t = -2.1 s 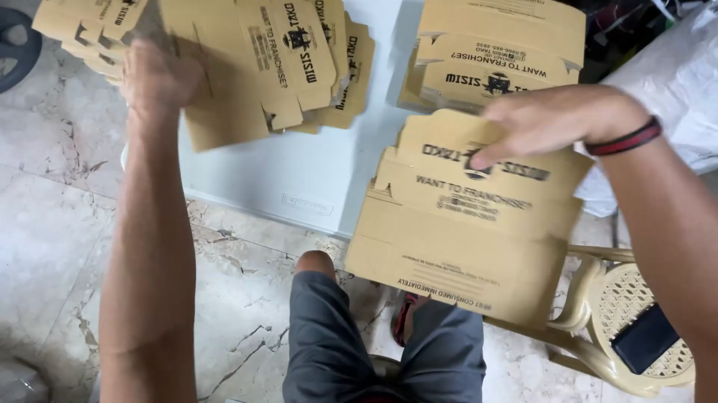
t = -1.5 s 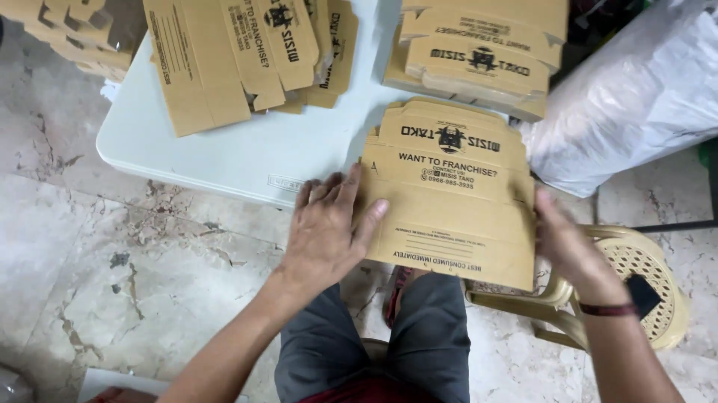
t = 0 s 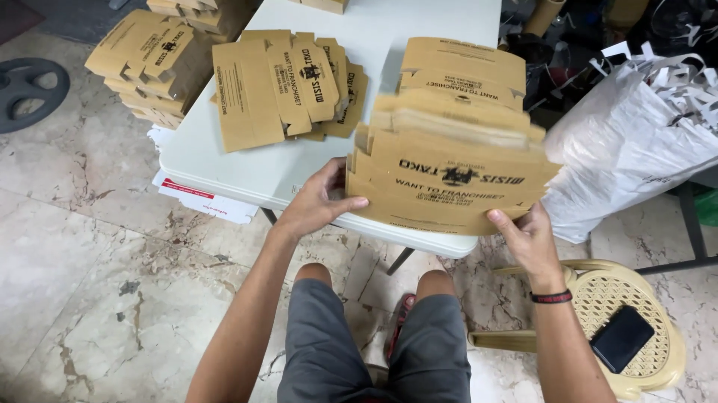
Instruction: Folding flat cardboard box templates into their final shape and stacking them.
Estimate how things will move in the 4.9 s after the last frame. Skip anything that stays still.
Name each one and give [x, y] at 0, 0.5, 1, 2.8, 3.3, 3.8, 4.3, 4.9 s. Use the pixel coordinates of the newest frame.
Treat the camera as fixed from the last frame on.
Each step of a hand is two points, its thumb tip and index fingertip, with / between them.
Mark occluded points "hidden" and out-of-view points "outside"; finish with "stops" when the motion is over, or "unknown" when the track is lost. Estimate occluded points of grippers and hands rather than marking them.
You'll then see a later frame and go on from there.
stack of brown printed box templates: [449, 174] [445, 174] [443, 177] [476, 89] [477, 91] [467, 81] stops
left hand: [369, 206]/[362, 163] [378, 210]/[344, 145] [367, 210]/[346, 168] unknown
right hand: [489, 207]/[504, 182] [486, 225]/[518, 199] [498, 218]/[513, 190] [433, 144]/[433, 153] [433, 134]/[439, 155] [565, 100]/[565, 103] [555, 95]/[574, 88] [321, 97]/[343, 75]

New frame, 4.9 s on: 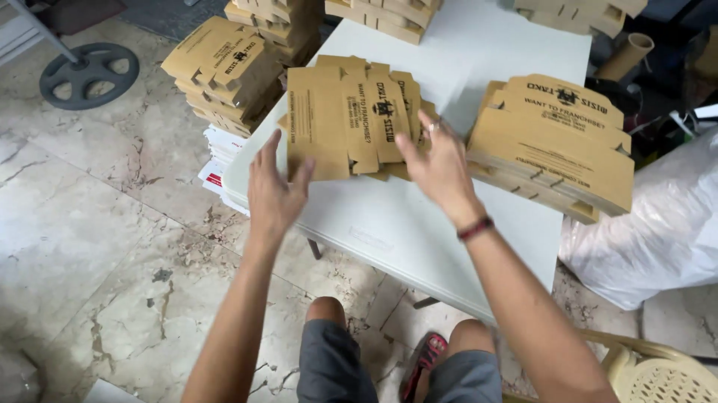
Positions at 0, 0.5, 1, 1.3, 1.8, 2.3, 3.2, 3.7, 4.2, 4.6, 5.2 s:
stack of brown printed box templates: [346, 119] [361, 119] [368, 118] [367, 118] [369, 117] [355, 103] [471, 223] [474, 223] [471, 228] [440, 365] outside
left hand: [314, 159]/[278, 129] [339, 117]/[317, 107] [347, 118]/[329, 110] [348, 119]/[330, 107] [348, 118]/[328, 106] [317, 96]/[260, 61] [423, 244]/[383, 183] [403, 248]/[389, 197] [401, 244]/[392, 205] [298, 370]/[358, 352] outside/[361, 392]
right hand: [397, 137]/[421, 114] [402, 108]/[421, 105] [395, 109]/[429, 90] [397, 109]/[422, 103] [396, 102]/[418, 95] [370, 60]/[377, 47] [510, 234]/[567, 182] [520, 213]/[600, 107] [455, 227]/[483, 218] [506, 341]/[537, 375] [437, 386]/[450, 387]

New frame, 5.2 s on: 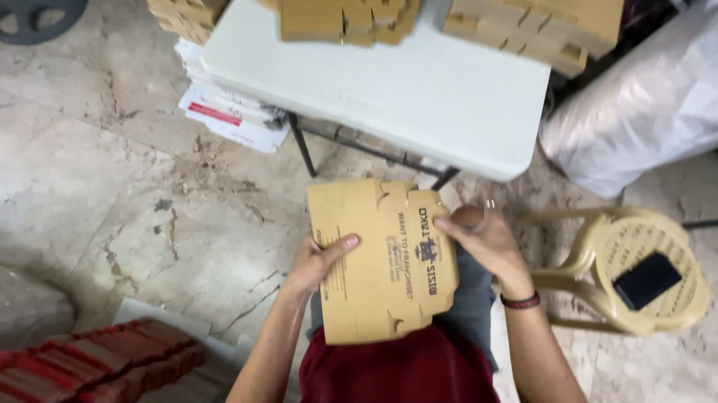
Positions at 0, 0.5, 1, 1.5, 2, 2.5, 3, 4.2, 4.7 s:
stack of brown printed box templates: [384, 260] [363, 282] [369, 287] [372, 287] [361, 295] [368, 290] [375, 293] [367, 298] [370, 292]
left hand: [366, 236]/[364, 233] [307, 256]/[300, 243] [342, 232]/[360, 227] [334, 216]/[328, 251] [312, 221]/[307, 256] [305, 225]/[296, 261] [298, 237]/[292, 272] [285, 249]/[283, 282] [290, 244]/[287, 278]
right hand: [432, 223]/[443, 229] [349, 235]/[381, 235] [342, 247]/[375, 245] [341, 261]/[373, 250] [324, 267]/[349, 251] [339, 253]/[354, 227] [427, 306]/[412, 287] [414, 275]/[428, 292] [423, 286]/[406, 270]

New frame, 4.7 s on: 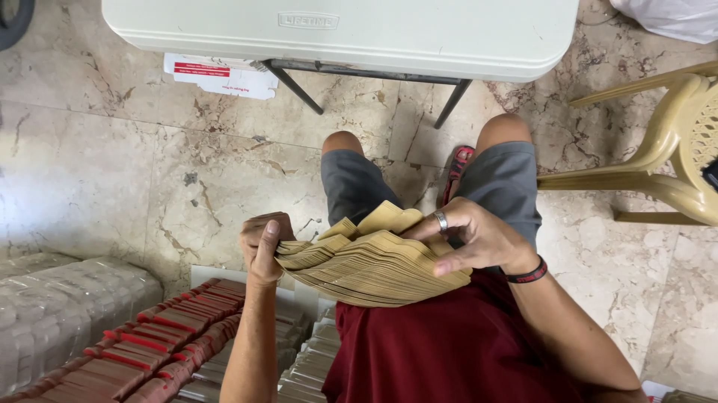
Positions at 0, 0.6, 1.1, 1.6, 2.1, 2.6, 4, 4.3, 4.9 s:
right hand: [424, 251]/[402, 236] [417, 262]/[394, 243] [414, 273]/[391, 245] [419, 263]/[399, 247] [414, 272]/[388, 242] [412, 262]/[392, 244] [402, 239]/[378, 235] [408, 268]/[383, 235] [402, 239]/[380, 207]

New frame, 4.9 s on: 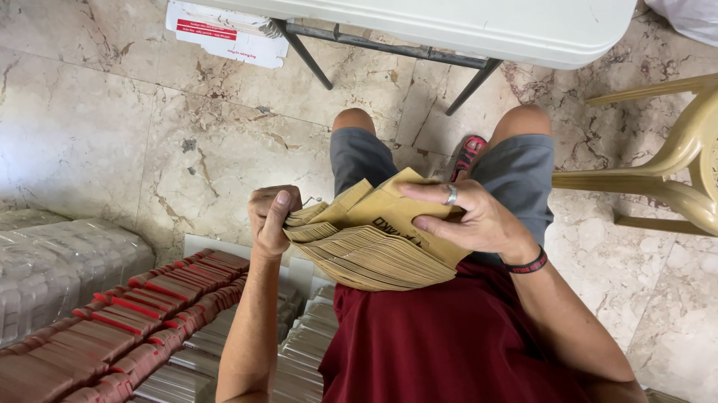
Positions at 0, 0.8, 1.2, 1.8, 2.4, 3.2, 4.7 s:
right hand: [421, 224]/[402, 189] [422, 253]/[403, 214] [416, 228]/[403, 193] [407, 254]/[392, 200] [407, 223]/[383, 211] [410, 212]/[376, 208] [394, 258]/[376, 208]

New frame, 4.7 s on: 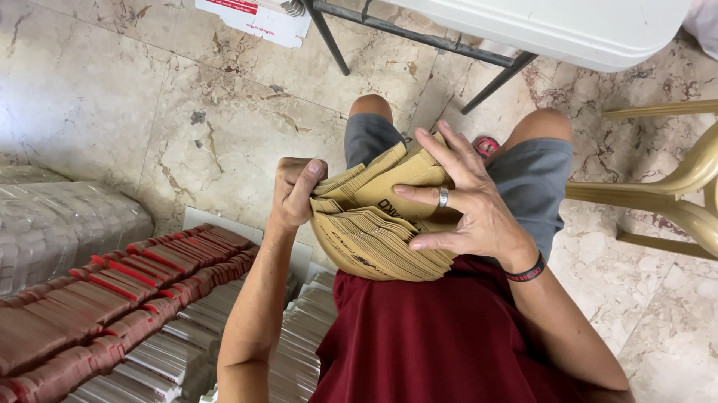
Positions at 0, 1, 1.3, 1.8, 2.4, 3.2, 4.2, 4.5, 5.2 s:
left hand: [318, 161]/[302, 192] [322, 160]/[303, 193] [322, 162]/[306, 193] [324, 160]/[308, 192] [325, 162]/[308, 193] [328, 159]/[308, 190] [335, 158]/[312, 190] stops
right hand: [409, 244]/[397, 191] [405, 244]/[391, 196] [402, 214]/[398, 186] [416, 210]/[380, 203] [398, 248]/[385, 206] [389, 256]/[379, 205] [389, 253]/[377, 207] [390, 248]/[378, 206] [395, 220]/[388, 182]

